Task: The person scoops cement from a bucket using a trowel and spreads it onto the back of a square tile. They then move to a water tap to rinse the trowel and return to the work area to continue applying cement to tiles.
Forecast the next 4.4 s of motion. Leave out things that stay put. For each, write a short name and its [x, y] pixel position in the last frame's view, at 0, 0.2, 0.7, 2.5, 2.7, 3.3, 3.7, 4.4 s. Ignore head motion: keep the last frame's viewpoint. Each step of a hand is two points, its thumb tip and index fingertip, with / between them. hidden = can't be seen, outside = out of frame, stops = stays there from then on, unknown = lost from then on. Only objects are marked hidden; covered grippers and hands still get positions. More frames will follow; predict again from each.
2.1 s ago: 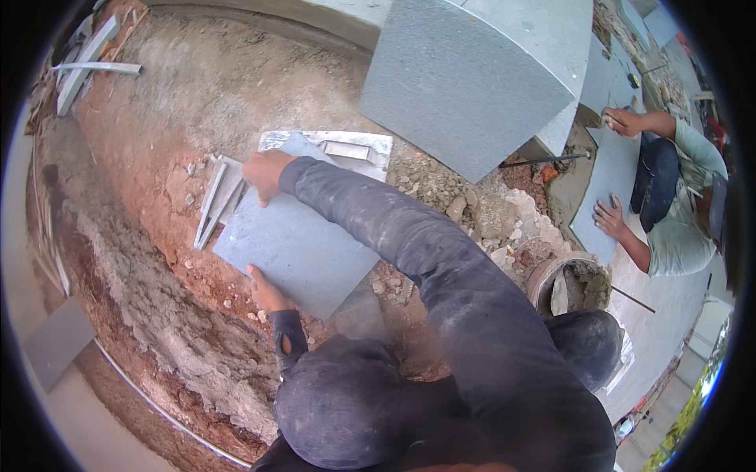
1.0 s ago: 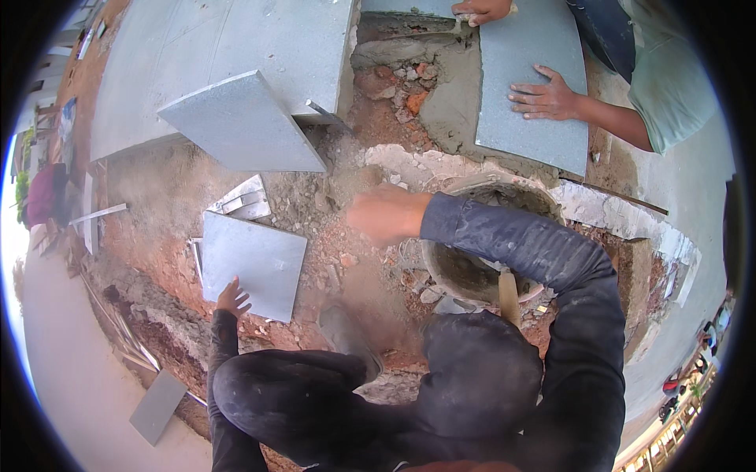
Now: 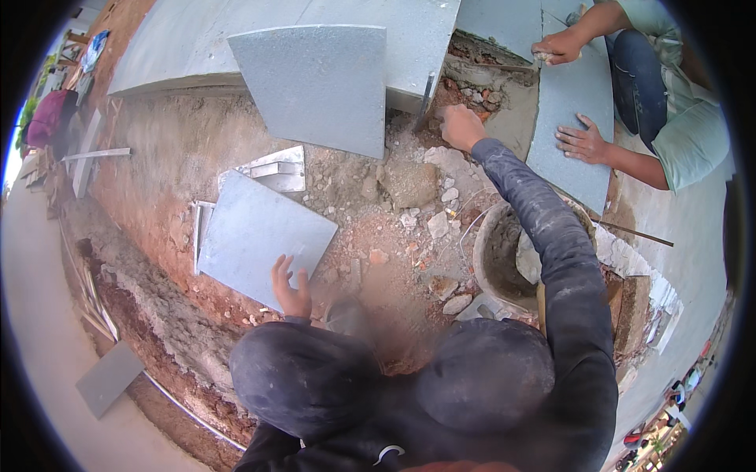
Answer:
left hand: [303, 271]/[292, 259] [316, 274]/[307, 261] [310, 233]/[310, 221] [406, 337]/[413, 302] [407, 343]/[414, 306] [412, 362]/[421, 319] [406, 360]/[413, 318] [401, 358]/[407, 315]
right hand: [440, 131]/[435, 121] [422, 200]/[426, 171] [419, 263]/[429, 254] [368, 295]/[361, 282] [379, 304]/[380, 299] [389, 310]/[371, 302] [390, 312]/[375, 306] [386, 306]/[371, 294]

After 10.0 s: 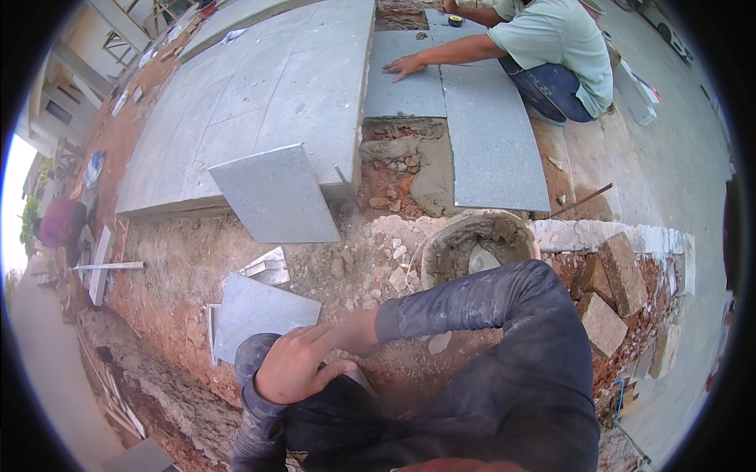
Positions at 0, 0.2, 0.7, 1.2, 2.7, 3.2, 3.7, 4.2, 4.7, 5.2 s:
wooden-handled trowel: [482, 261] [482, 261] [482, 261] [482, 261] [495, 314] [505, 298] [528, 329] [501, 303] [537, 332] [513, 318]
cement bucket: [478, 250] [478, 250] [478, 250] [478, 250] [450, 267] stops
right hand: [361, 347]/[357, 344] [361, 347]/[355, 344] [358, 346]/[356, 344] [379, 316]/[378, 312] [496, 370]/[492, 352] [524, 332]/[532, 317] [550, 358]/[559, 351] [517, 341]/[527, 334] [524, 388]/[528, 381] [523, 353]/[529, 348]

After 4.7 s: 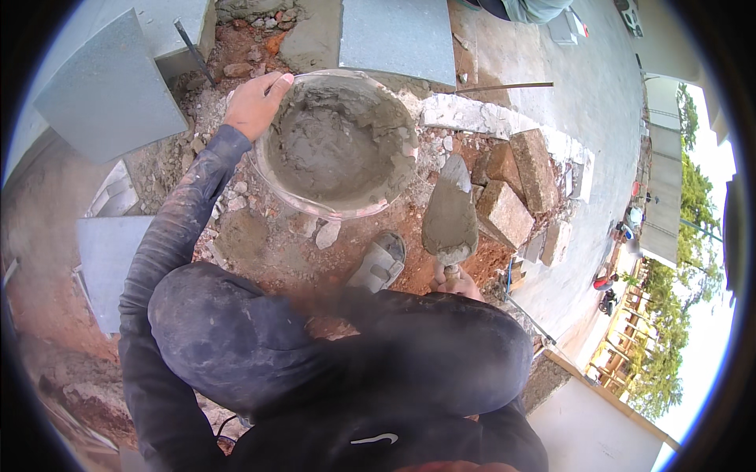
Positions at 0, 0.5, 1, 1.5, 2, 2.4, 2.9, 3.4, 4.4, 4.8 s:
wooden-handled trowel: [450, 224] [415, 204] [439, 191] [396, 188] [399, 195] [439, 228] [411, 187] [414, 204] hidden hidden
cement bucket: [337, 144] [339, 144] [338, 143] [338, 140] [339, 146] [342, 146] [337, 146] [332, 144] [299, 118] [302, 129]
left hand: [290, 78]/[282, 79] [294, 77]/[287, 82] [292, 78]/[285, 83] [288, 77]/[283, 83] [290, 81]/[286, 84] [295, 82]/[288, 82] [288, 85]/[281, 86] [283, 75]/[276, 78] [267, 52]/[269, 63] [264, 61]/[273, 72]
right hand: [440, 286]/[443, 278] [430, 244]/[435, 238] [425, 238]/[444, 231] [409, 227]/[418, 215] [407, 231]/[418, 217] [445, 263]/[456, 257] [438, 236]/[431, 240] [407, 246]/[424, 237] unknown

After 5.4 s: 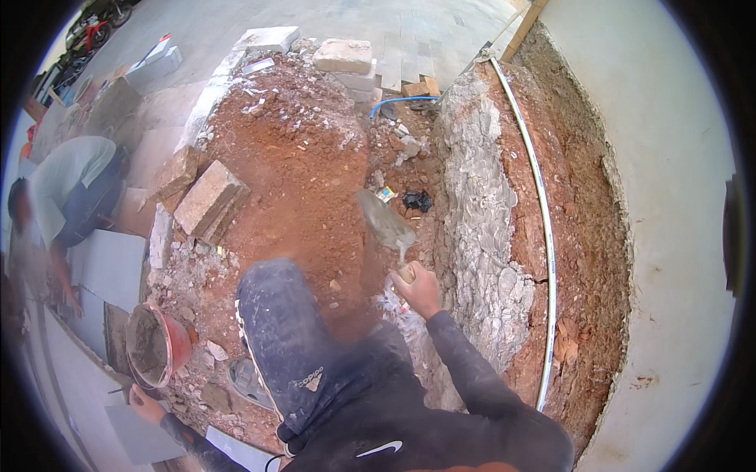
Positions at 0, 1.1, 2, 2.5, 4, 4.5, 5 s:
wooden-handled trowel: [391, 230] [567, 214] [506, 89] [447, 26] outside [513, 1] [504, 3]
left hand: [132, 384]/[132, 386] [369, 293]/[366, 295] [367, 102]/[364, 108] [438, 31]/[432, 36] outside/[516, 2] outside/[512, 3] [503, 2]/[505, 4]
right hand: [393, 275]/[408, 275] [558, 235]/[566, 245] [496, 101]/[499, 108] [442, 30]/[447, 34] outside [520, 2]/[522, 5] [512, 3]/[513, 8]

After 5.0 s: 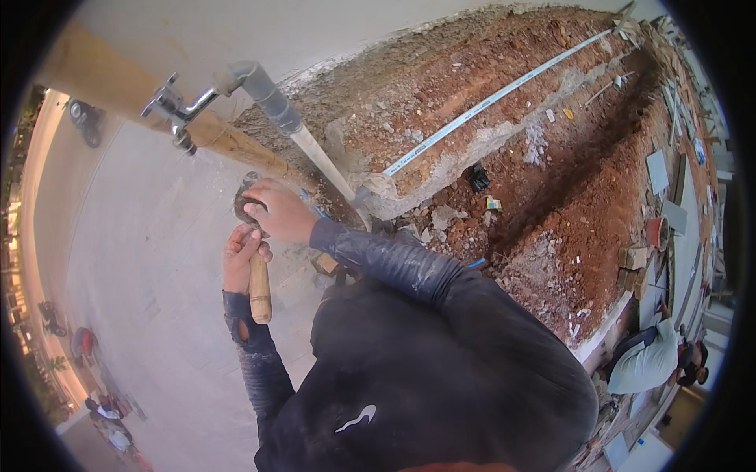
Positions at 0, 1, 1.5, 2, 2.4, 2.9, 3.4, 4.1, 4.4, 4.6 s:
wooden-handled trowel: [253, 230] [247, 228] [253, 239] [258, 248] [271, 235] [285, 232] [294, 233] [297, 234] [299, 231] [293, 234]
left hand: [255, 233]/[253, 225] [239, 238]/[248, 233] [220, 263]/[229, 261] [252, 256]/[257, 257] [281, 243]/[275, 240] [292, 241]/[285, 236] [304, 242]/[296, 240] [306, 241]/[305, 245] stops
right hand: [249, 207]/[250, 199] [421, 218]/[418, 214] [420, 244]/[424, 242] [432, 241]/[439, 241] [429, 220]/[430, 216] [281, 202]/[281, 189] [285, 204]/[286, 187] [300, 221]/[303, 208] [294, 215]/[296, 200] [293, 220]/[296, 206]

